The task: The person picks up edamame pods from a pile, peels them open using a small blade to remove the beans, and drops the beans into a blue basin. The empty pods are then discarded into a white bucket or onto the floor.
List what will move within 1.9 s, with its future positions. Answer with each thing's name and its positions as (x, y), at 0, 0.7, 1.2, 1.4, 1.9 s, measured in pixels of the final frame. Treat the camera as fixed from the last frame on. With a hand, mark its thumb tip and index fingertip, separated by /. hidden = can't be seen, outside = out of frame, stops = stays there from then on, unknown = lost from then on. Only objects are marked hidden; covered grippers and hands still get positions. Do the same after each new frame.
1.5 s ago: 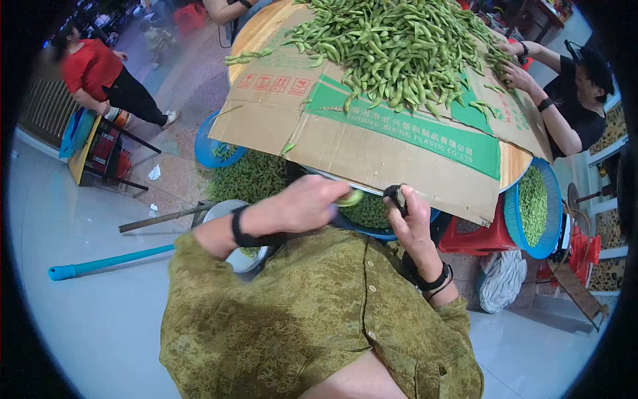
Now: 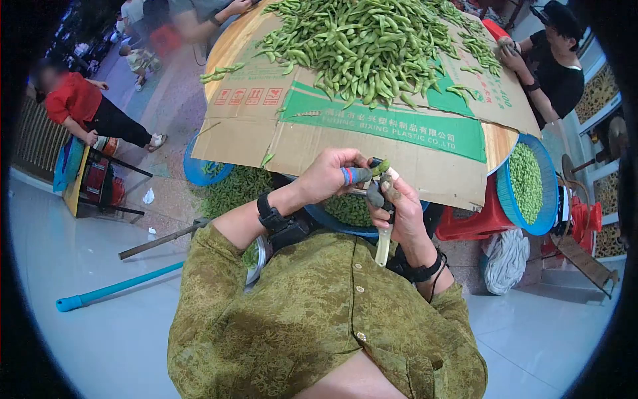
left hand: (366, 174)/(369, 172) (360, 170)/(366, 174) (354, 181)/(361, 172) (365, 181)/(369, 170) (366, 168)/(372, 172)

